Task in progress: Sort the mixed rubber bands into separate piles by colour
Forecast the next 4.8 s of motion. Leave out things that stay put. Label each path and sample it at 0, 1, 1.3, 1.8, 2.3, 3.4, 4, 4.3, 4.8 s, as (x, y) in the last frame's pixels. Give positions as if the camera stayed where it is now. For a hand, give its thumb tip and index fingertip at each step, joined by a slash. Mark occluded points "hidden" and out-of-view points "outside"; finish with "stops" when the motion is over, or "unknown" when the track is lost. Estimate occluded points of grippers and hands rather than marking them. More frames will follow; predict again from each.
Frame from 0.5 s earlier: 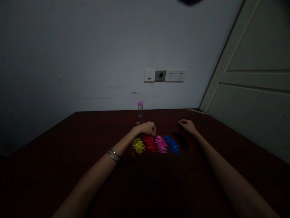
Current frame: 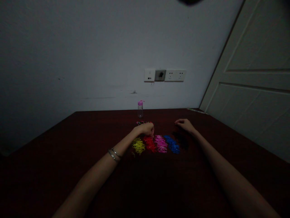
red rubber band: hidden hidden hidden hidden hidden (152, 123) (149, 135) hidden hidden
left hand: (152, 137)/(152, 138) (153, 137)/(152, 136) (153, 137)/(152, 137) (156, 135)/(155, 134) (140, 116)/(138, 119) (133, 119)/(133, 122) (135, 120)/(135, 123) (139, 127)/(139, 126) (140, 129)/(138, 129)
right hand: (177, 124)/(175, 123) (178, 124)/(175, 124) (177, 124)/(176, 124) (178, 124)/(175, 124) (177, 124)/(175, 124) (156, 125)/(152, 123) (151, 135)/(146, 134) (156, 129)/(152, 128) (161, 123)/(157, 123)

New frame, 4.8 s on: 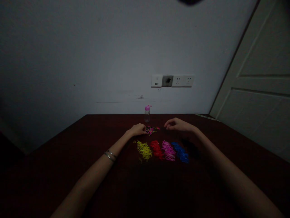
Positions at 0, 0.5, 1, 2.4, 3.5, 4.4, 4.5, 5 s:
pink rubber band: hidden hidden (145, 130) (165, 139) hidden hidden hidden hidden
pink rubber band: hidden hidden hidden hidden (148, 133) (148, 129) (149, 130) (159, 136)
left hand: (146, 134)/(145, 133) (146, 132)/(145, 131) (143, 131)/(144, 132) (163, 140)/(164, 141) (148, 135)/(147, 134) (146, 130)/(147, 131) (147, 130)/(148, 131) (157, 132)/(158, 133)
right hand: (169, 129)/(164, 128) (168, 129)/(164, 129) (168, 129)/(165, 129) (174, 128)/(172, 128) (177, 131)/(173, 132) (175, 132)/(171, 133) stops

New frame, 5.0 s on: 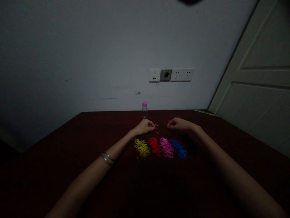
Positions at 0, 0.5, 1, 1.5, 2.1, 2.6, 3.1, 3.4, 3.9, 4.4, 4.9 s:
yellow rubber band: hidden hidden hidden hidden hidden hidden (154, 128) (153, 127) (154, 128) (145, 139) hidden
left hand: (155, 129)/(156, 130) (150, 125)/(151, 126) (138, 122)/(139, 123) (144, 127)/(144, 127) (145, 130)/(146, 131) (139, 130)/(140, 131) (134, 125)/(134, 127) (134, 125)/(135, 127) (136, 125)/(137, 127) (144, 126)/(145, 127) (142, 129)/(144, 130)
right hand: (172, 128)/(169, 129) (171, 127)/(167, 127) (158, 133)/(155, 131) (158, 133)/(152, 132) (160, 129)/(156, 130) (162, 129)/(159, 129) (156, 130)/(153, 127) (156, 128)/(151, 125) (158, 128)/(153, 125) (147, 139)/(142, 136) (178, 118)/(176, 117)

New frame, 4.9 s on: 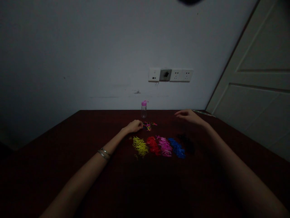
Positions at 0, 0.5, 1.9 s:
blue rubber band: (143, 127) (157, 130) hidden
left hand: (141, 128)/(142, 129) (154, 130)/(155, 131) (130, 116)/(132, 119)
right hand: (177, 117)/(175, 116) (190, 124)/(187, 123) (178, 122)/(176, 120)

